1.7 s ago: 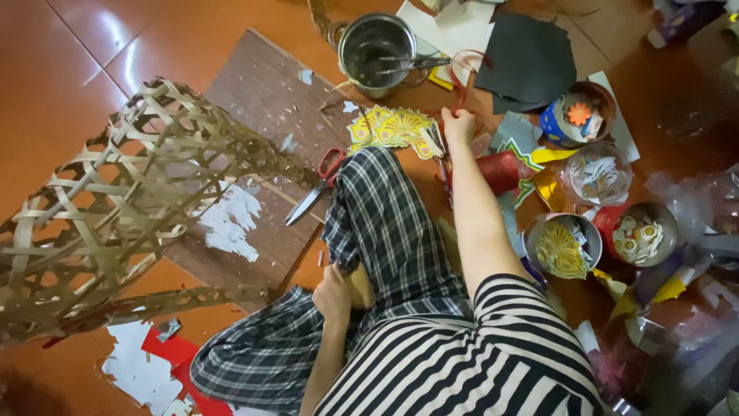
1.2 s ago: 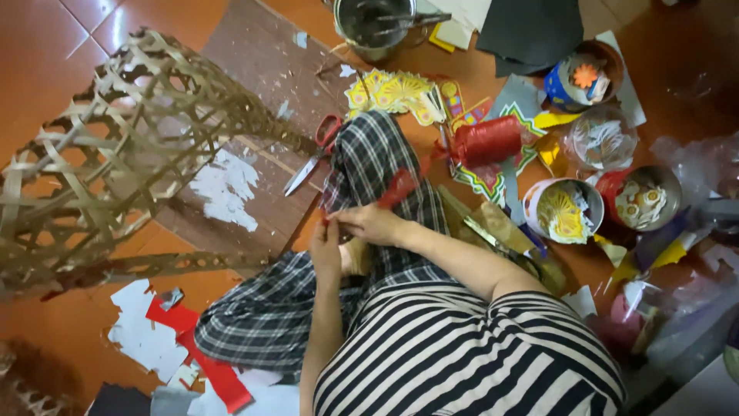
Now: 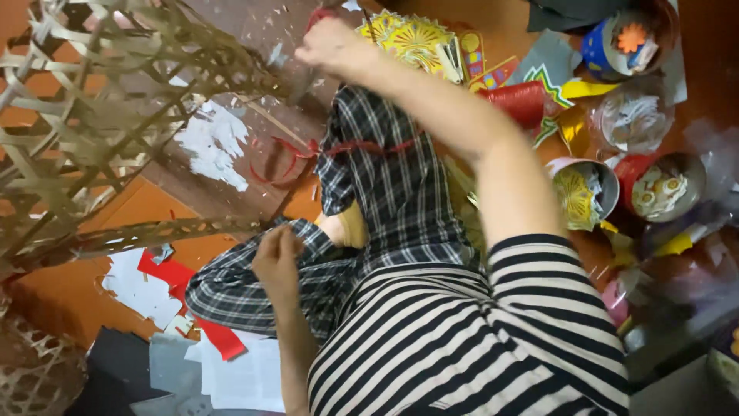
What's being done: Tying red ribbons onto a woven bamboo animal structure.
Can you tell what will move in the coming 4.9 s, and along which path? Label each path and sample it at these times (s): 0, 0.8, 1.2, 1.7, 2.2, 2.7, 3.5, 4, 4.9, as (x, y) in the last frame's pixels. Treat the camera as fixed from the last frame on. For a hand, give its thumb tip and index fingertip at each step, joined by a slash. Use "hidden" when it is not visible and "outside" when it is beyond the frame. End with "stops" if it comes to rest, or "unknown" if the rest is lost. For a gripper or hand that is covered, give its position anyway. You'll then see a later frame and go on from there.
red-handled scissors: (312, 52) (469, 208) (452, 202) (452, 205) (452, 203) hidden hidden hidden hidden
red ribbon strip: (312, 153) (336, 168) (340, 181) (337, 183) (337, 186) (395, 173) (351, 192) (343, 186) (159, 295)
left hand: (288, 235)/(290, 228) (422, 159)/(423, 161) (427, 175)/(428, 175) (428, 180)/(432, 179) (432, 188)/(436, 186) (397, 184)/(393, 174) (347, 194)/(345, 193) (341, 196)/(342, 196) (239, 276)/(240, 273)
right hand: (309, 54)/(323, 52) (459, 219)/(458, 213) (443, 216)/(440, 190) (442, 217)/(442, 195) (440, 209)/(441, 195) (413, 199)/(407, 180) (354, 183)/(357, 190) (350, 184)/(347, 159) (419, 101)/(401, 88)

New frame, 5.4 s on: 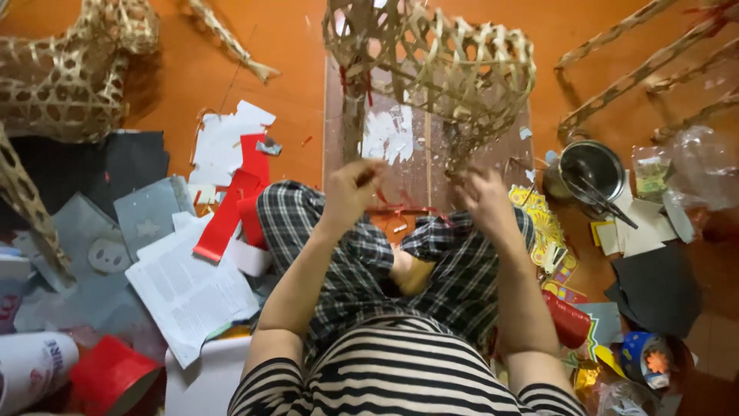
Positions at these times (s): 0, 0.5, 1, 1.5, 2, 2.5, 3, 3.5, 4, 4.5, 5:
woven bamboo animal frame: (433, 64) (431, 59) (427, 68) (426, 65) (439, 75) (441, 79) (450, 72) (457, 75) stops
red ribbon strip: (383, 196) (398, 140) (398, 139) (381, 174) (410, 147) (414, 150) (435, 86) (404, 75) (396, 131) (398, 150) (407, 140)
left hand: (385, 182)/(383, 167) (400, 119)/(395, 94) (394, 108)/(394, 99) (375, 133)/(376, 109) (382, 37)/(365, 7) (384, 34)/(376, 33) (405, 49)/(392, 44) (398, 62)/(401, 51) (380, 60)/(390, 50) (376, 81)/(372, 89) (410, 82)/(410, 81)
right hand: (455, 193)/(460, 179) (411, 94)/(410, 78) (412, 73)/(415, 76) (382, 157)/(388, 119) (423, 162)/(421, 162) (429, 164)/(428, 160) (432, 70)/(429, 81) (418, 65)/(416, 61) (409, 71)/(396, 49) (405, 71)/(392, 74) (407, 79)/(406, 62)

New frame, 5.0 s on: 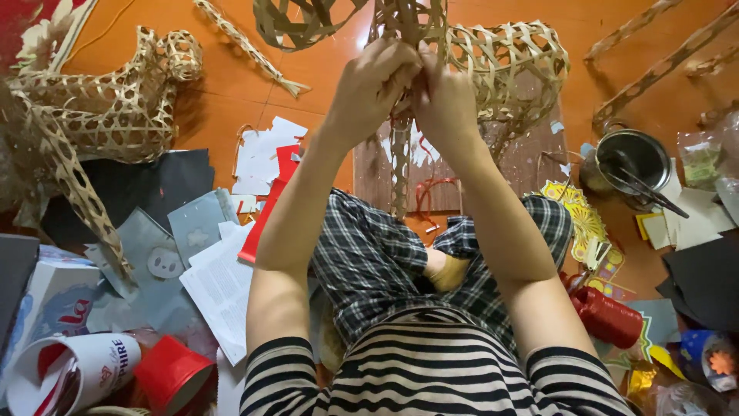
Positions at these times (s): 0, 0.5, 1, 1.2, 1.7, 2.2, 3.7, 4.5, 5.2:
woven bamboo animal frame: (462, 64) (459, 59) (445, 52) (445, 44) (443, 46) (452, 49) (456, 62) (463, 63) (470, 62)
red ribbon strip: (418, 127) (421, 73) (407, 86) (400, 113) (406, 103) (411, 75) (391, 114) (496, 109) (503, 181)
left hand: (415, 68)/(415, 67) (416, 84)/(416, 67) (411, 81)/(410, 74) (422, 87)/(408, 75) (412, 81)/(417, 72) (405, 76)/(406, 78) (406, 106)/(409, 101) (406, 92)/(414, 78) (412, 109)/(407, 82)
right hand: (417, 71)/(414, 55) (419, 101)/(449, 44) (432, 68)/(427, 67) (422, 78)/(422, 85) (425, 71)/(418, 60) (433, 74)/(431, 84) (434, 94)/(436, 111) (423, 90)/(420, 94) (419, 87)/(415, 81)

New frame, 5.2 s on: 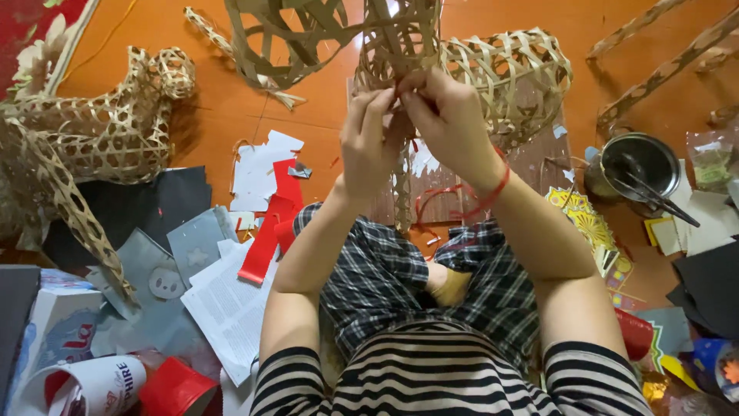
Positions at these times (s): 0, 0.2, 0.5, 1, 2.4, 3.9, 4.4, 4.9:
woven bamboo animal frame: (456, 67) (458, 73) (453, 73) (447, 80) (426, 67) (419, 63) (445, 63) (484, 44)
red-handled scissors: hidden hidden hidden hidden hidden (463, 145) (431, 139) (427, 107)
red ribbon strip: (497, 185) (511, 200) (506, 183) (403, 101) (405, 89) (383, 85) (432, 76) hidden
left hand: (402, 117)/(394, 92) (393, 108)/(392, 90) (396, 113)/(395, 112) (398, 116)/(396, 114) (404, 103)/(404, 100) (386, 117)/(387, 117) (384, 163)/(383, 158) (442, 214)/(446, 208)
right hand: (406, 95)/(401, 89) (410, 106)/(400, 93) (423, 76)/(430, 83) (394, 158)/(396, 140) (547, 359)/(558, 335) (467, 169)/(459, 169) (429, 178)/(437, 137) (417, 147)/(439, 87)

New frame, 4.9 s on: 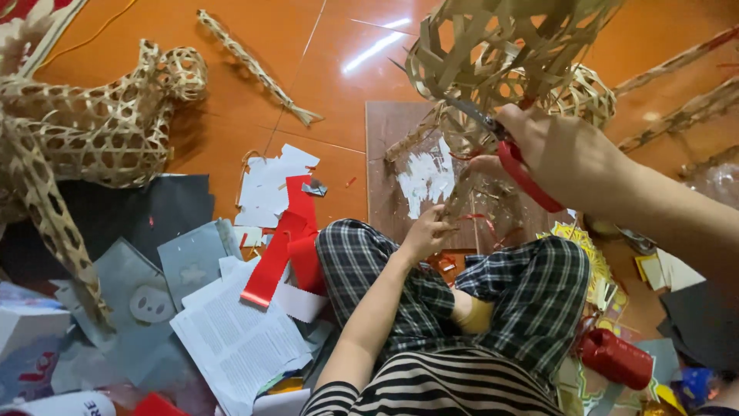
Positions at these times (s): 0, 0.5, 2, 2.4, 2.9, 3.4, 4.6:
woven bamboo animal frame: (514, 81) (520, 91) (481, 111) (479, 107) (468, 122) (450, 121) (445, 122)
red-handled scissors: (497, 129) (511, 129) hidden hidden hidden hidden hidden
red ribbon strip: (476, 222) (476, 222) (476, 222) (476, 222) hidden hidden (470, 200)
left hand: (453, 233)/(457, 228) (462, 233)/(462, 228) (351, 222)/(343, 191) (399, 141)/(404, 125) (400, 175)/(389, 157) (390, 175)/(376, 157) (359, 218)/(345, 201)
right hand: (485, 165)/(506, 113) (488, 157)/(525, 125) (439, 236)/(436, 231) (413, 221)/(436, 194) (451, 186)/(458, 184) (450, 196)/(460, 183) (466, 222)/(467, 224)

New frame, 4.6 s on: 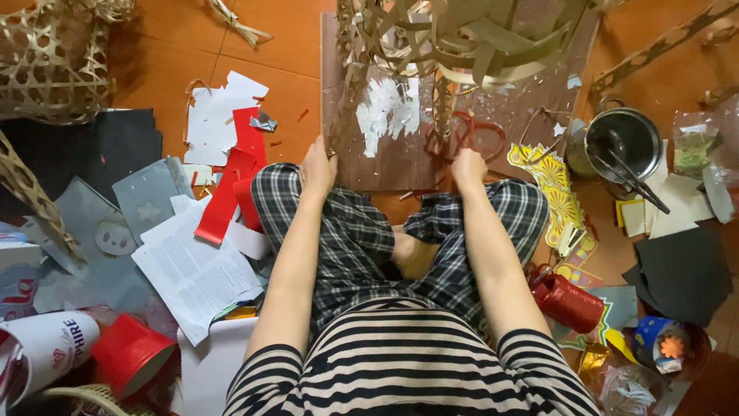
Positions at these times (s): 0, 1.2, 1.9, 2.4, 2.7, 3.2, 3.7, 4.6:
woven bamboo animal frame: (433, 40) outside outside (332, 6) (375, 10) (383, 38) (383, 71) (382, 69)
red ribbon strip: (464, 136) (464, 131) (464, 128) (515, 133) (529, 148) (533, 131) stops
wooden board with white paste patch: (381, 113) (378, 106) (414, 93) (517, 84) (519, 91) stops
left hand: (337, 157)/(322, 137) (345, 134)/(308, 115) (316, 110)/(314, 112) (336, 124)/(325, 116) (330, 129)/(324, 114) (330, 134)/(308, 114) (336, 127)/(309, 100) (353, 126)/(340, 111)
right hand: (460, 160)/(462, 162) (423, 161)/(439, 161) (462, 142)/(469, 147) (574, 140)/(567, 152) (736, 185)/(705, 157) (433, 156)/(426, 138) (418, 142)/(433, 103) (413, 122)/(410, 128)

